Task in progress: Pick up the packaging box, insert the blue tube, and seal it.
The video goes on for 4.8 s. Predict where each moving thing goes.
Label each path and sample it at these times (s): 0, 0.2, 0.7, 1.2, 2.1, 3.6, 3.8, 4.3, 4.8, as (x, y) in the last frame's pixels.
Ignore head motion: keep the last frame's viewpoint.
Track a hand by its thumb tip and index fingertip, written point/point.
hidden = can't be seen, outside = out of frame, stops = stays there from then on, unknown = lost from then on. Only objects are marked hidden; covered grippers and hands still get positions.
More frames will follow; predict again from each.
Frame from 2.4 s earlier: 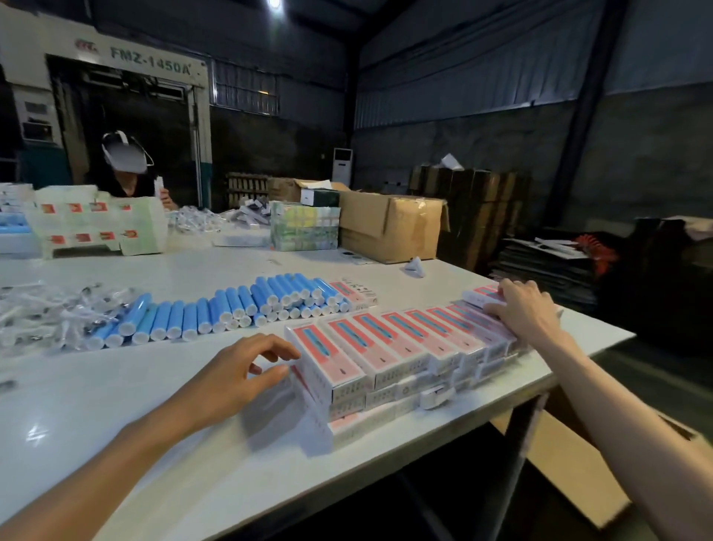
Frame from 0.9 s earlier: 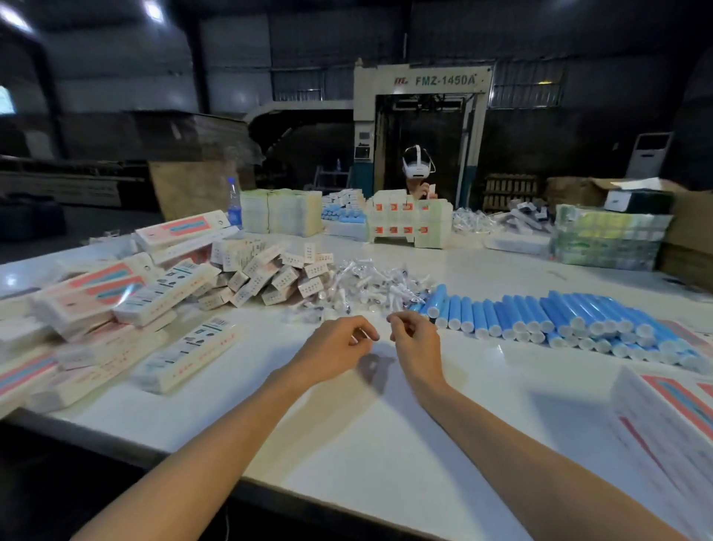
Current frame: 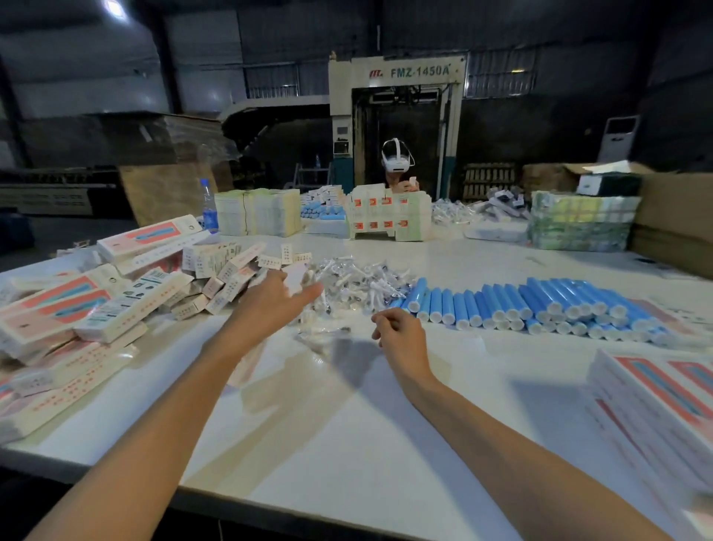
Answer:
white and pink packaging box: (261, 332) (315, 335) (337, 328) (370, 326) (354, 331) (359, 333) stops
wrapped white toothbrush head: hidden hidden hidden hidden hidden (383, 225) (370, 240) hidden hidden
left hand: (323, 281)/(289, 278) (346, 268)/(333, 271) (364, 277)/(336, 269) (362, 303)/(364, 298) (360, 296)/(361, 283) (365, 298)/(353, 286) (369, 300)/(358, 289) (367, 297)/(358, 287) (368, 296)/(356, 270)
right hand: (381, 320)/(373, 321) (419, 297)/(408, 300) (542, 291)/(548, 288) (531, 296)/(538, 282) (359, 255)/(366, 194) (381, 223)/(391, 191) (368, 236)/(368, 212) (371, 263)/(360, 252) (374, 289)/(371, 268)

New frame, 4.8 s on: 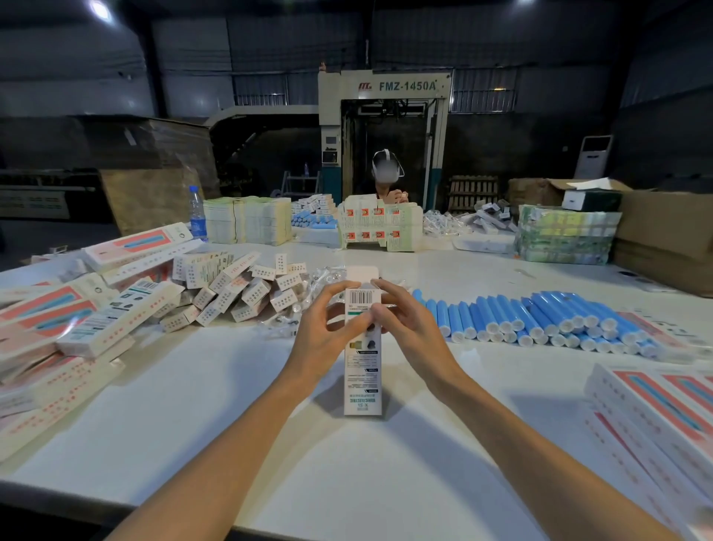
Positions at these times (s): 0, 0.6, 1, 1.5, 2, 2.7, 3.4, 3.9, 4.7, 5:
white and pink packaging box: (363, 349) (377, 372) (378, 378) (375, 377) (377, 380) (369, 371) (431, 342) outside outside outside
left hand: (370, 309)/(357, 283) (387, 328)/(381, 307) (391, 335)/(388, 313) (391, 335)/(385, 308) (392, 336)/(375, 308) (381, 322)/(371, 304) (415, 292)/(404, 277) (569, 388)/(578, 375) (712, 415)/outside (687, 404)/outside
right hand: (376, 303)/(373, 281) (398, 296)/(401, 292) (402, 303)/(395, 301) (396, 303)/(388, 303) (400, 313)/(391, 313) (384, 316)/(380, 306) (432, 309)/(403, 324) (701, 330)/(704, 316) outside outside

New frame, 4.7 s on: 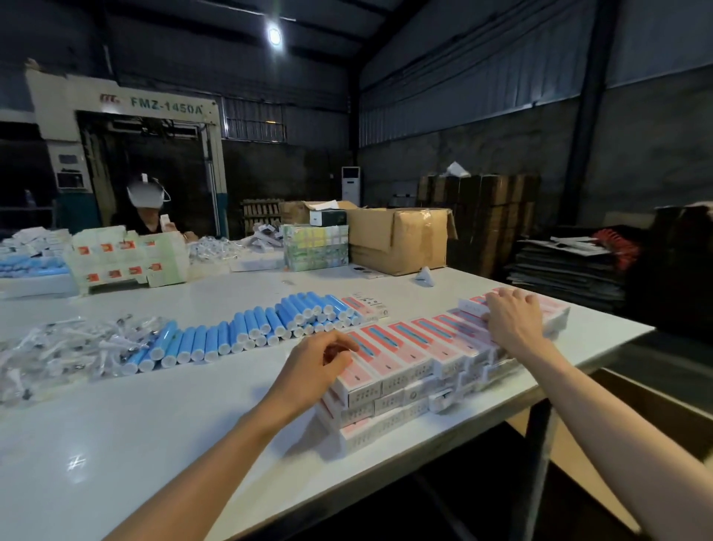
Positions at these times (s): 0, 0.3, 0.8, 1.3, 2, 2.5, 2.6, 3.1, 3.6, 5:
white and pink packaging box: hidden hidden hidden hidden outside (28, 324) (45, 331) (81, 363) (106, 369) outside
blue tube: hidden hidden (158, 340) (158, 340) (158, 340) (158, 340) (158, 340) (162, 306) (167, 263) hidden
left hand: (347, 352)/(358, 348) (336, 350)/(347, 351) (184, 379)/(190, 383) outside outside (14, 340)/(17, 334) (47, 353)/(48, 345) (90, 386)/(84, 360) (113, 397)/(111, 362) outside
right hand: (487, 313)/(492, 298) (454, 297)/(458, 291) (167, 319)/(146, 311) (133, 378)/(112, 370) (123, 379)/(101, 375) (159, 337)/(160, 334) (166, 328)/(171, 319) (155, 351)/(155, 337) (161, 279)/(200, 244) (23, 395)/(34, 368)

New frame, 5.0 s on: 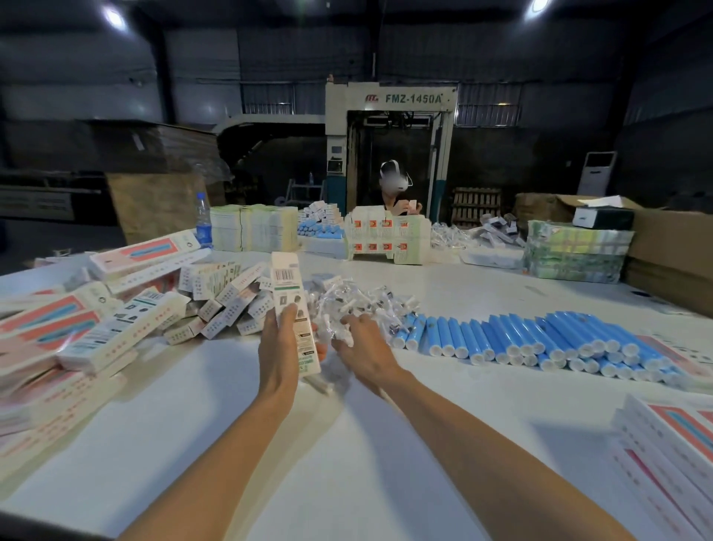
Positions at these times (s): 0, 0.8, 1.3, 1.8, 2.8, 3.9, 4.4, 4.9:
white and pink packaging box: (294, 315) (354, 323) (403, 335) (421, 346) (420, 346) (430, 378) (432, 394) (428, 402)
wrapped white toothbrush head: hidden hidden (444, 326) (439, 266) hidden hidden hidden hidden
left hand: (292, 307)/(299, 304) (350, 315)/(356, 316) (402, 329)/(406, 328) (423, 341)/(426, 334) (420, 340)/(424, 335) (442, 358)/(431, 313) (446, 367)/(433, 323) (443, 373)/(433, 329)
right hand: (335, 339)/(341, 318) (419, 351)/(404, 337) (455, 319)/(460, 305) (450, 253)/(453, 249) (429, 281)/(424, 281) (437, 343)/(443, 322) (459, 323)/(456, 319) (462, 327)/(457, 328)

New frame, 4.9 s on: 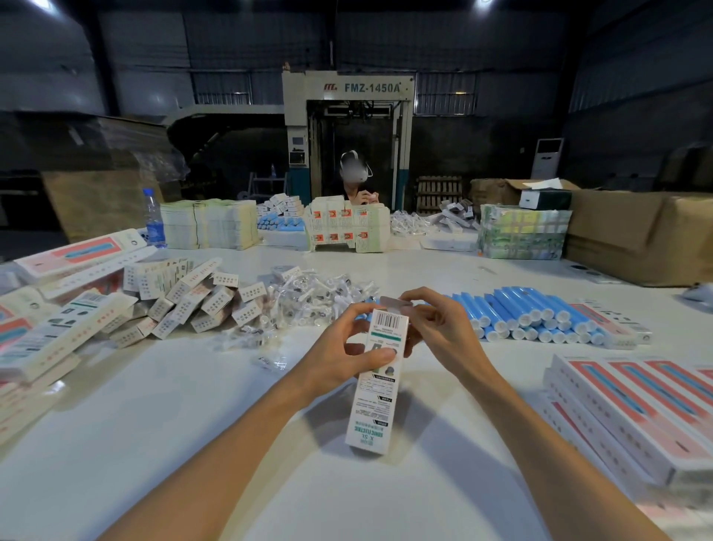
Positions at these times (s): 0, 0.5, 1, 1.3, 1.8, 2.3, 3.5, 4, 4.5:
white and pink packaging box: (378, 378) (372, 374) (378, 380) (379, 382) (375, 371) (379, 376) outside outside outside
left hand: (390, 350)/(381, 310) (387, 344)/(380, 307) (393, 351)/(380, 309) (391, 353)/(377, 307) (384, 339)/(371, 301) (388, 344)/(376, 309) (572, 374)/(583, 359) (616, 386)/(626, 388) (560, 377)/(573, 377)
right hand: (407, 306)/(402, 307) (404, 295)/(386, 301) (398, 311)/(391, 310) (400, 313)/(391, 314) (385, 316)/(384, 302) (388, 320)/(387, 312) (710, 323)/outside outside (663, 286)/(647, 282)

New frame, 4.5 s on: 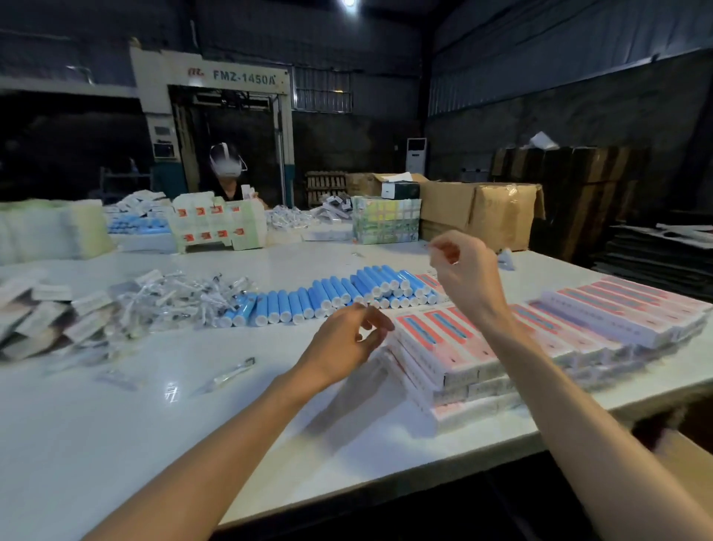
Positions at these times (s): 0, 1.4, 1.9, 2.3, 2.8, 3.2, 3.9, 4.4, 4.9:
white and pink packaging box: hidden (90, 312) (197, 303) (196, 321) (170, 318) (182, 325) (205, 338) (208, 340) (201, 332)
blue tube: hidden hidden hidden hidden hidden hidden (243, 235) (236, 250) hidden
left hand: (381, 330)/(391, 328) (98, 276)/(86, 274) (190, 332)/(167, 290) (200, 341)/(184, 328) (200, 328)/(178, 312) (179, 317)/(182, 310) (209, 329)/(210, 314) (212, 330)/(215, 314) (202, 321)/(206, 307)
right hand: (434, 249)/(427, 248) (251, 333)/(236, 326) (255, 333)/(239, 327) (297, 293)/(295, 286) (322, 294)/(323, 288) (312, 306)/(314, 286) (224, 243)/(282, 194) (221, 263)/(236, 208) (225, 265)/(222, 250)

